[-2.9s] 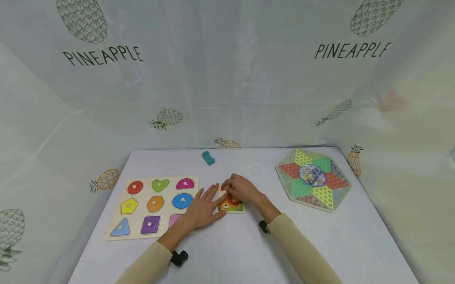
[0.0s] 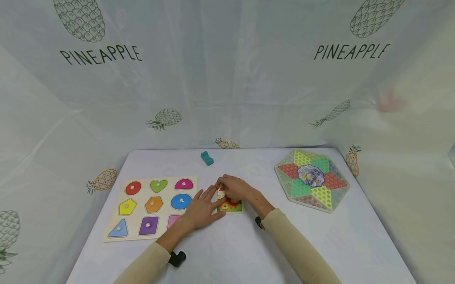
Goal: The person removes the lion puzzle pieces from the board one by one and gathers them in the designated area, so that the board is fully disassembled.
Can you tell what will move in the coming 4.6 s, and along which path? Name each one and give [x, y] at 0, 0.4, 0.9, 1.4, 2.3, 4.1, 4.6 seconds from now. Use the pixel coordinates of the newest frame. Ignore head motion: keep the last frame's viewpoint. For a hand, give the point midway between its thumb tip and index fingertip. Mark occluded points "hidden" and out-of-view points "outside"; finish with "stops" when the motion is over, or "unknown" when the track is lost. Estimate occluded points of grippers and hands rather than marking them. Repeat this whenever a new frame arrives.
cream puzzle piece with red mark: [222, 189] [222, 189] [224, 190] [235, 185] [250, 189] stops
right hand: [220, 190] [223, 190] [221, 190] [235, 182] [251, 189] stops

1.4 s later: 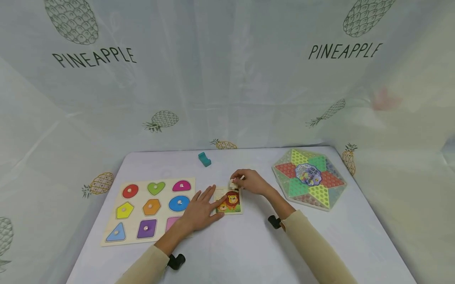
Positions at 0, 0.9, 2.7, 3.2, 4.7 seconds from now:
cream puzzle piece with red mark: [233, 185] [248, 190] [248, 191] [249, 192] hidden
right hand: [233, 183] [249, 189] [248, 190] [248, 190] [240, 187]

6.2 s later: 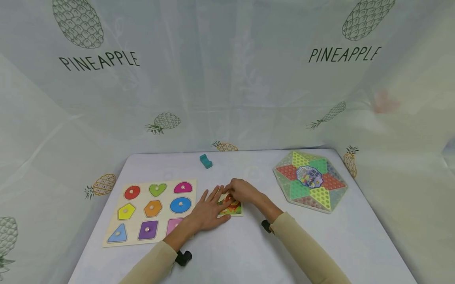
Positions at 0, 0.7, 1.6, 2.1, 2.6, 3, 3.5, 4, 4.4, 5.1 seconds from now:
cream puzzle piece with mane edge: hidden hidden [228, 192] [228, 191] [228, 190] [240, 187] [254, 190] stops
right hand: [227, 194] [226, 195] [226, 192] [226, 193] [228, 190] [242, 184] [256, 189] stops

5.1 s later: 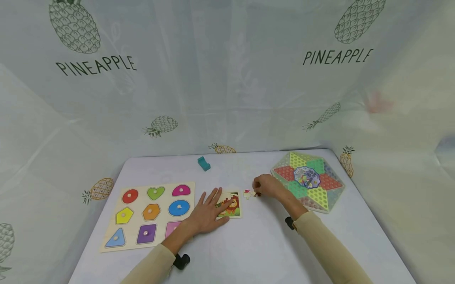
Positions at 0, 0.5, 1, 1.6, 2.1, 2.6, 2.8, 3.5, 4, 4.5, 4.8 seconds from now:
right hand: [257, 193] [255, 192] [255, 193] [255, 192] [255, 193] [252, 192] [245, 193] [234, 200] [234, 199] [234, 199] [233, 195]

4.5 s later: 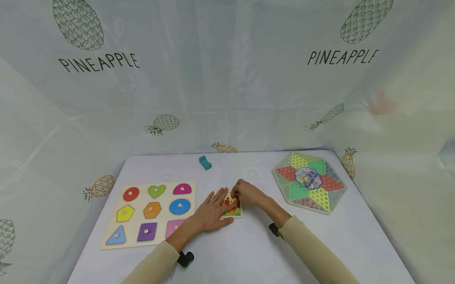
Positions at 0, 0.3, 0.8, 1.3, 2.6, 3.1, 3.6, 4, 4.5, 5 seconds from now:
puzzle piece with brown mane and dark corner: [236, 195] [235, 193] [236, 194] [236, 192] [267, 194] [267, 193] [268, 195] [268, 196] [268, 196] hidden
right hand: [235, 199] [234, 195] [235, 195] [236, 192] [265, 192] [267, 192] [266, 193] [264, 195] stops

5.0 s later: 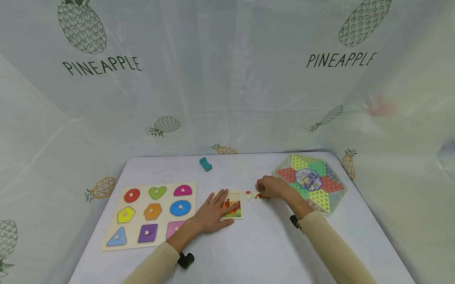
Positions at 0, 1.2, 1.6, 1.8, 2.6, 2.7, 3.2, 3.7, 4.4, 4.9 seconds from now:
right hand: [262, 196] [248, 189] [230, 198] [225, 202] [220, 204] stops

